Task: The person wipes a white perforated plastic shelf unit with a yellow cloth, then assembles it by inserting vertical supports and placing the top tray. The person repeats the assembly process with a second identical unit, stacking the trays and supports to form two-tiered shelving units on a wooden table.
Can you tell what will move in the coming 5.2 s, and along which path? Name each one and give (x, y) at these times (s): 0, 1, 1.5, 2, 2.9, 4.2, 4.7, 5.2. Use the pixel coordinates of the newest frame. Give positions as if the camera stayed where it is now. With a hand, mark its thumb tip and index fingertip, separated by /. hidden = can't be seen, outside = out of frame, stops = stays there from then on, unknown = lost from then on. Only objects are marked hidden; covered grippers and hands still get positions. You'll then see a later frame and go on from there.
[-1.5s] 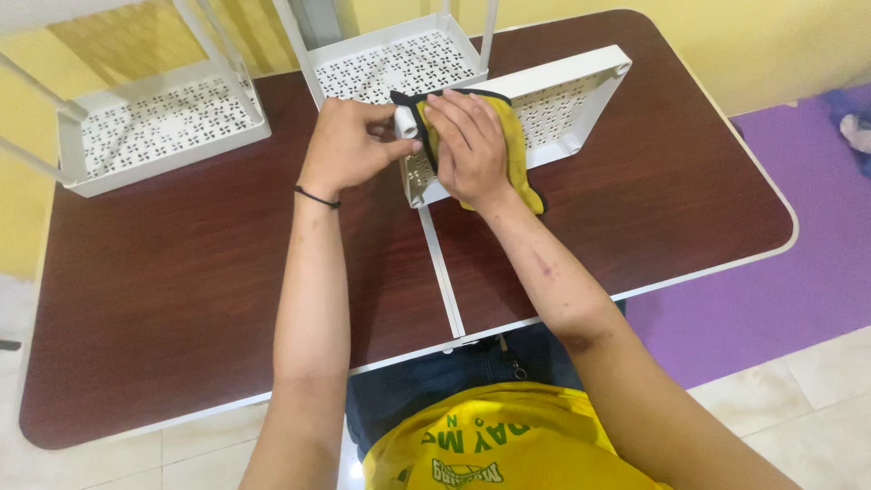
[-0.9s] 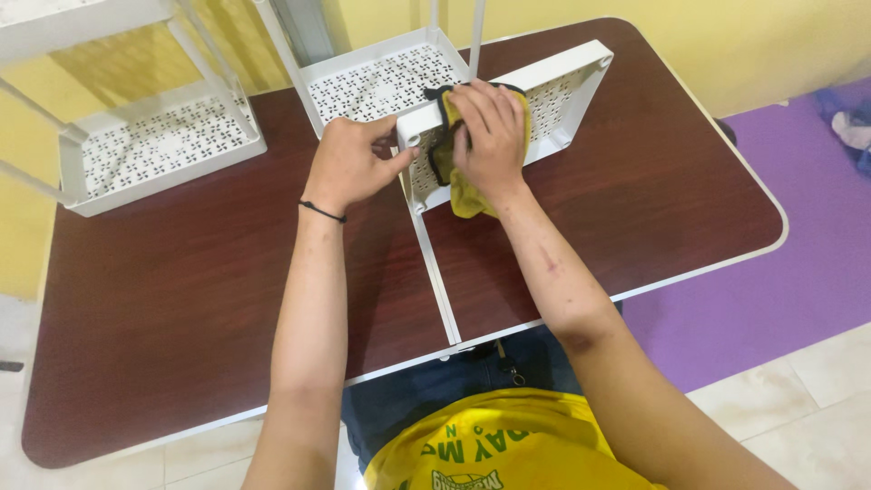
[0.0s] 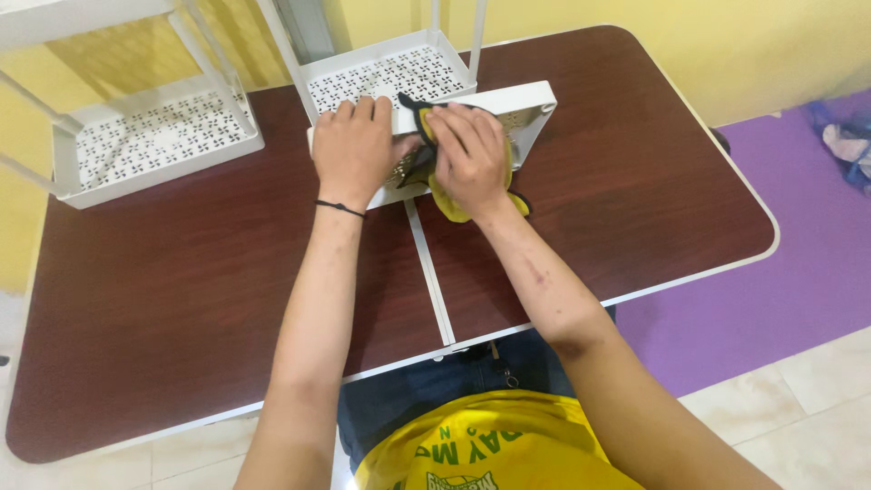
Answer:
white perforated plastic tray: (435, 143) (448, 103) (434, 101) (435, 96) (415, 95) (411, 105) (492, 128) (502, 122)
yellow cloth with black trim: (471, 161) (419, 112) (442, 159) (451, 139) (453, 121) (478, 136) (465, 153) (454, 183)
left hand: (414, 143)/(379, 117) (389, 118)/(346, 59) (380, 120)/(349, 71) (360, 124)/(351, 76) (359, 130)/(344, 80) (349, 145)/(343, 94) (391, 158)/(385, 106) (417, 162)/(394, 140)
right hand: (447, 136)/(434, 118) (406, 94)/(385, 55) (440, 90)/(419, 40) (395, 139)/(373, 102) (402, 122)/(397, 66) (495, 93)/(500, 48) (416, 100)/(403, 79) (424, 145)/(415, 115)

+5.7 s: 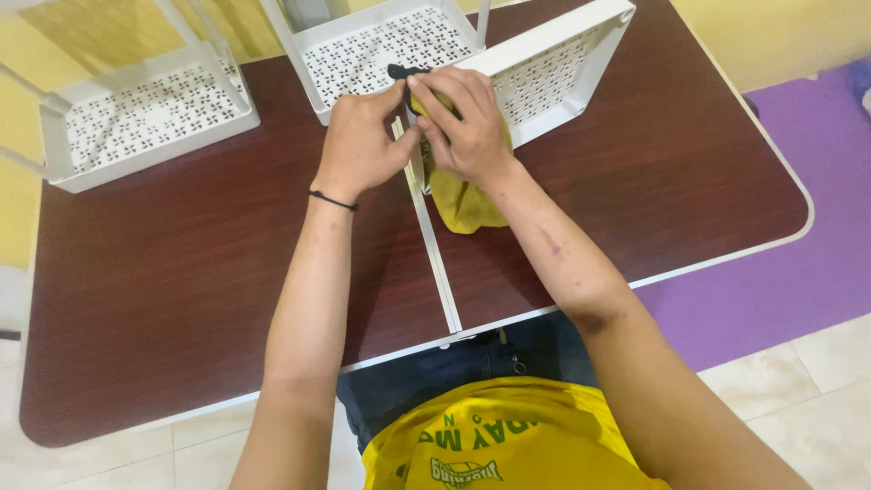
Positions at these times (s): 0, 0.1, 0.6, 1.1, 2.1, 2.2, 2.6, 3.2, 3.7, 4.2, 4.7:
white perforated plastic tray: (520, 93) (523, 89) (505, 100) (493, 105) (473, 113) (466, 118) (453, 120) (441, 125) (444, 121) (432, 122) (427, 102)
yellow cloth with black trim: (463, 161) (463, 157) (471, 168) (470, 166) (454, 170) (456, 169) (480, 157) (503, 140) (519, 136) (514, 132) (525, 111)
left hand: (421, 123)/(412, 85) (422, 122)/(404, 79) (401, 135)/(393, 96) (394, 138)/(389, 103) (379, 143)/(371, 108) (371, 142)/(361, 116) (410, 119)/(366, 103) (409, 106)/(355, 107) (409, 103)/(357, 104) (398, 106)/(345, 110) (377, 93)/(338, 96)
right hand: (421, 114)/(419, 78) (421, 118)/(413, 87) (410, 138)/(404, 97) (415, 135)/(410, 98) (402, 131)/(389, 111) (439, 90)/(428, 74) (440, 87)/(436, 80) (510, 57)/(507, 54) (550, 41)/(547, 35) (515, 64)/(532, 33) (547, 31)/outside

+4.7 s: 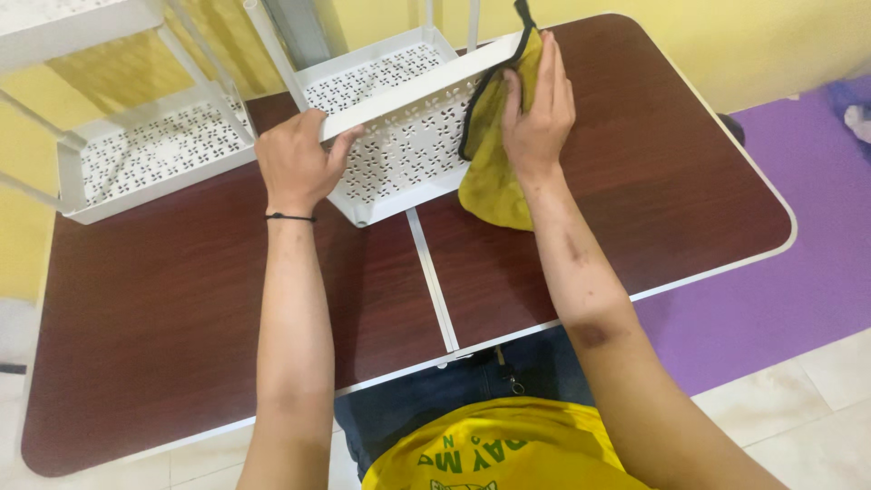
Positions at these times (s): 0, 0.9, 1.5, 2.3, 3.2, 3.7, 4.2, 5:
white perforated plastic tray: (411, 133) (444, 108) (433, 101) (409, 119) (366, 157) (449, 161) (457, 160) (457, 135)
yellow cloth with black trim: (504, 139) (412, 166) (486, 126) (486, 143) (487, 206) (487, 228) (480, 205) (458, 173)
left hand: (365, 126)/(329, 129) (382, 141)/(354, 75) (364, 133)/(351, 82) (335, 125)/(330, 85) (299, 137)/(307, 108) (382, 200)/(358, 137) (388, 217)/(357, 141) (361, 147)/(360, 138)
right hand: (520, 67)/(555, 34) (412, 107)/(386, 82) (445, 110)/(433, 63) (468, 99)/(457, 52) (427, 148)/(415, 118) (406, 226)/(389, 196) (423, 154)/(414, 141) (390, 159)/(377, 135)

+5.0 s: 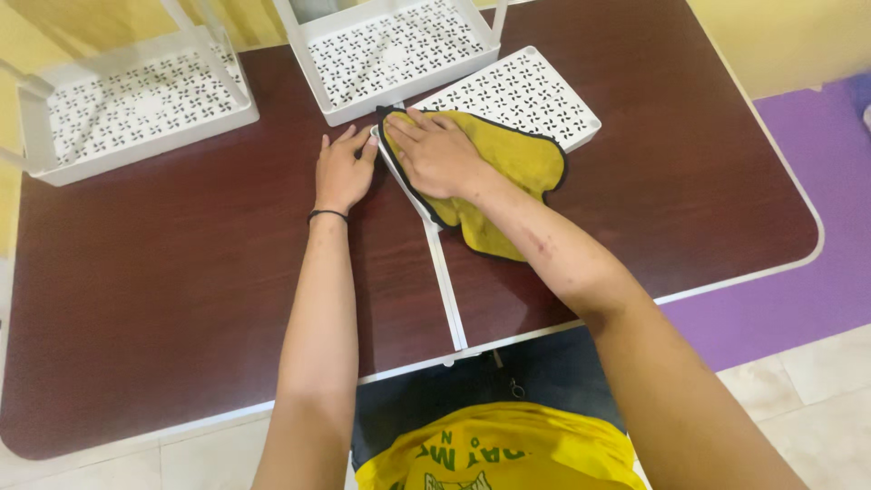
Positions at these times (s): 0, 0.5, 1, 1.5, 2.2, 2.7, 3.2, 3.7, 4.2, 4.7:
white perforated plastic tray: (485, 132) (481, 108) (475, 115) (486, 119) (486, 120) (485, 122) (484, 122) (488, 119) (491, 120) (486, 102)
yellow cloth with black trim: (483, 177) (472, 155) (483, 152) (492, 146) (494, 143) (498, 143) (499, 142) (498, 133) (547, 113) (515, 106)
left hand: (375, 139)/(374, 126) (376, 111)/(378, 112) (393, 119)/(380, 110) (394, 107)/(391, 95) (387, 107)/(391, 94) (387, 106)/(391, 94) (387, 104)/(393, 94) (389, 102)/(392, 90) (388, 108)/(392, 96) (416, 116)/(401, 89)
right hand: (408, 156)/(394, 126) (397, 138)/(390, 104) (408, 115)/(413, 87) (463, 97)/(463, 63) (453, 103)/(449, 73) (466, 96)/(474, 64) (448, 126)/(443, 105) (445, 126)/(426, 101) (495, 86)/(490, 68) (431, 112)/(431, 80)

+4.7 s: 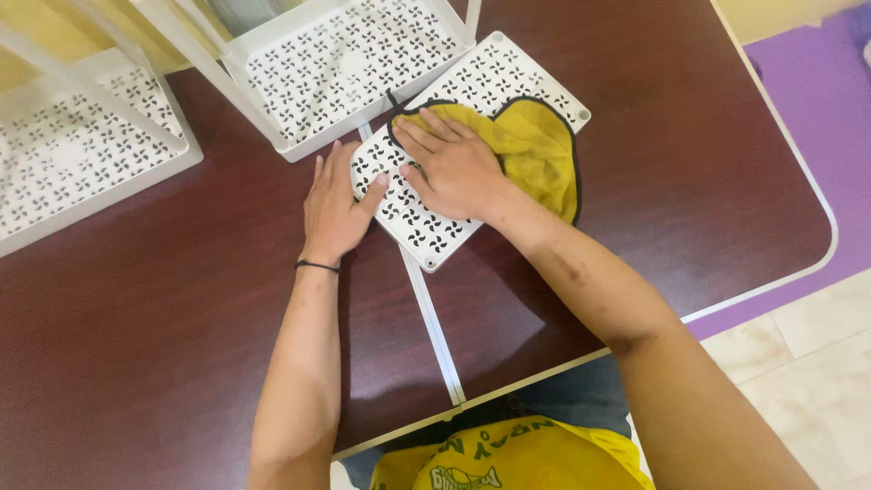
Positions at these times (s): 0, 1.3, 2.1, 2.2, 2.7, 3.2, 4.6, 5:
white perforated plastic tray: (468, 148) (462, 162) (466, 165) (466, 167) (465, 164) (464, 164) (484, 157) (487, 159)
yellow cloth with black trim: (506, 157) (562, 139) (553, 152) (549, 155) (585, 155) (562, 158) (493, 167) (495, 172)
left hand: (384, 177)/(360, 143) (385, 168)/(361, 136) (418, 189)/(392, 143) (419, 187)/(391, 137) (412, 183)/(387, 140) (371, 159)/(379, 141) (332, 152)/(359, 145) (352, 159)/(362, 149)
right hand: (402, 175)/(397, 132) (465, 103)/(509, 67) (445, 142)/(460, 98) (442, 148)/(464, 97) (488, 110)/(541, 74) (467, 172)/(483, 119) (402, 232)/(386, 213) (410, 224)/(410, 230)

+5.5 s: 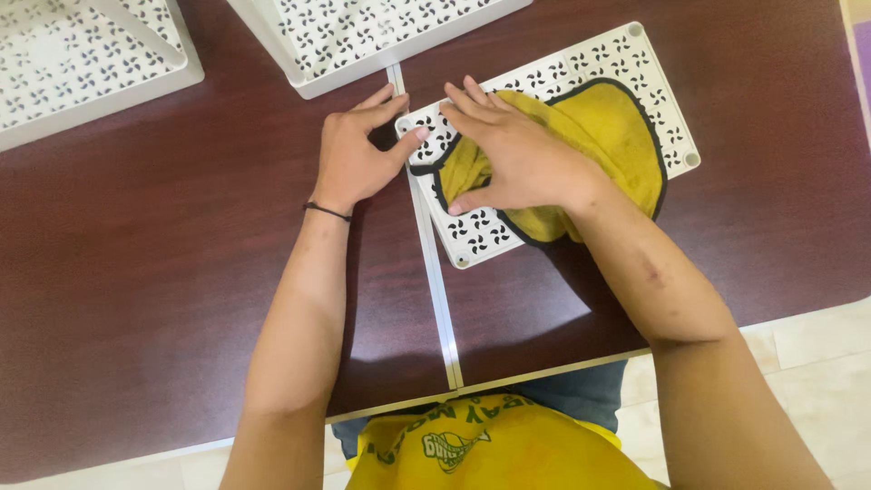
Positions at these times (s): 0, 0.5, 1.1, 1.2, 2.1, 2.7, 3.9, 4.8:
white perforated plastic tray: (547, 144) (538, 136) (546, 139) (545, 137) (548, 128) (542, 111) (544, 101) (538, 95)
yellow cloth with black trim: (561, 161) (554, 157) (559, 173) (559, 169) (580, 170) (593, 149) (597, 161) (622, 140)
left hand: (419, 135)/(403, 100) (413, 113)/(400, 95) (420, 115)/(407, 96) (422, 114)/(407, 95) (451, 132)/(413, 85) (430, 122)/(399, 83) (430, 122)/(402, 74) (458, 138)/(413, 65)
right hand: (455, 212)/(440, 104) (455, 189)/(453, 164) (439, 221)/(478, 203) (437, 213)/(478, 201) (494, 254)/(505, 217) (471, 184)/(475, 170) (521, 177)/(536, 171) (555, 145)/(570, 135)

